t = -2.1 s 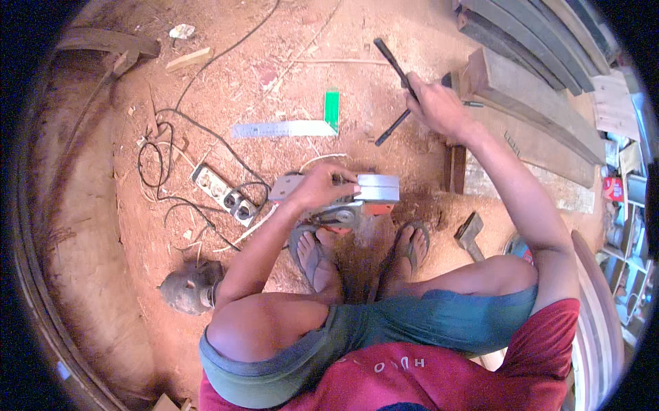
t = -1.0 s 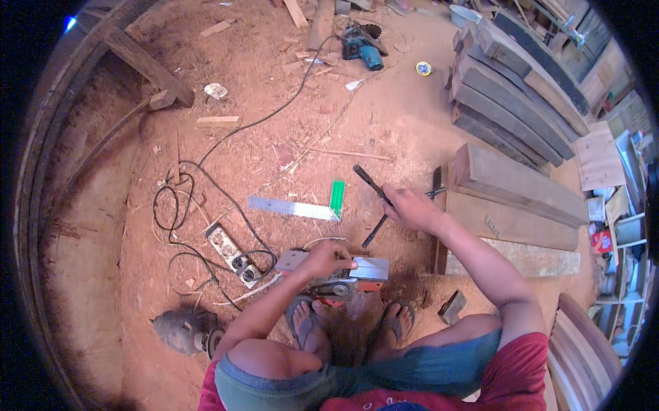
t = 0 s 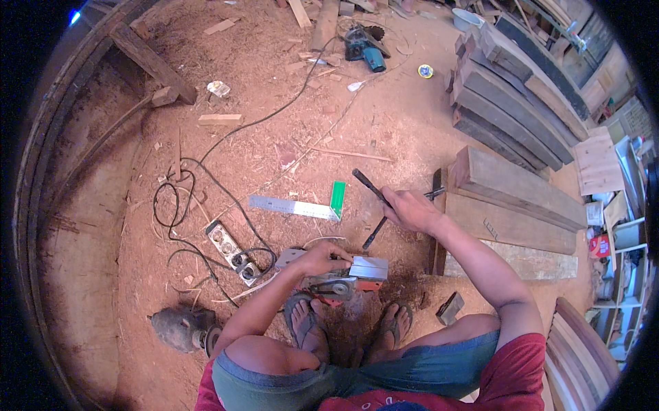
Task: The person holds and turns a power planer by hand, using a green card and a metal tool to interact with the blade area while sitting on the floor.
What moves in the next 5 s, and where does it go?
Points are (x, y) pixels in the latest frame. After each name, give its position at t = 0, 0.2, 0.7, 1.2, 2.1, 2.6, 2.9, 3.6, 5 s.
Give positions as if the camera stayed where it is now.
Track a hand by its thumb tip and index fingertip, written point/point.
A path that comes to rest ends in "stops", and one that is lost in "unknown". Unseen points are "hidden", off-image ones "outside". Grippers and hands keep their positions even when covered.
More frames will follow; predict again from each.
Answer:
black Y-shaped socket wrench: (391, 207) (391, 207) (391, 207) (384, 203) (347, 212) (348, 215) (350, 211) (365, 212) (360, 216)
left hand: (349, 269)/(351, 263) (350, 267)/(350, 262) (349, 266)/(353, 254) (348, 265)/(349, 256) (351, 256)/(345, 253) (349, 256)/(351, 245) (349, 257)/(349, 248) (364, 261)/(358, 248) (362, 261)/(355, 253)
right hand: (385, 209)/(386, 195) (385, 209)/(386, 196) (385, 209)/(386, 197) (377, 206)/(379, 193) (339, 217)/(336, 208) (349, 236)/(346, 225) (344, 230)/(339, 225) (356, 232)/(358, 232) (349, 232)/(346, 228)

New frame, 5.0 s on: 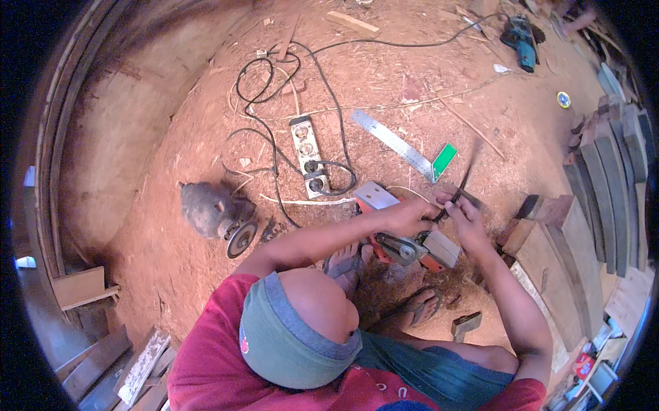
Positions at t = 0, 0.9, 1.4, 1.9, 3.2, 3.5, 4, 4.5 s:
black Y-shaped socket wrench: (459, 193) (462, 195) (462, 196) (468, 200) (473, 182) (466, 193) stops
left hand: (434, 235)/(431, 223) (435, 233)/(431, 220) (433, 227)/(428, 220) (439, 233)/(433, 221) (445, 221)/(449, 213) (437, 229)/(442, 223) (437, 231)/(445, 223) (399, 258)/(419, 214)
right hand: (443, 201)/(441, 195) (440, 205)/(441, 205) (440, 203)/(443, 205) (445, 206)/(455, 219) (485, 200)/(493, 184) (470, 204)/(469, 182) (466, 205)/(468, 188) (459, 196)/(467, 187)

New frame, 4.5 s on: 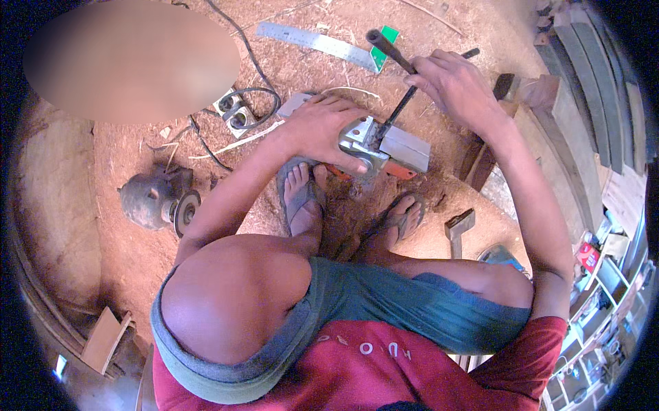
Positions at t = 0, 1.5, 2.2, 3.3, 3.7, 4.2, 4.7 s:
black Y-shaped socket wrench: (418, 78) (427, 84) (553, 174) (530, 158) stops
small metal planer blade plate: (540, 171) (540, 171) hidden (542, 180) (535, 103) (416, 90) (378, 141)
left hand: (357, 172)/(367, 114) (358, 177)/(366, 121) (346, 181)/(360, 168) (365, 175)/(345, 155) (361, 187)/(364, 170) (368, 185)/(355, 164) (370, 185)/(355, 164)
right hand: (411, 81)/(419, 69) (412, 84)/(419, 69) (538, 159)/(537, 160) (540, 181)/(543, 177) (534, 114)/(529, 101) (426, 103)/(417, 90) (399, 148)/(380, 140)

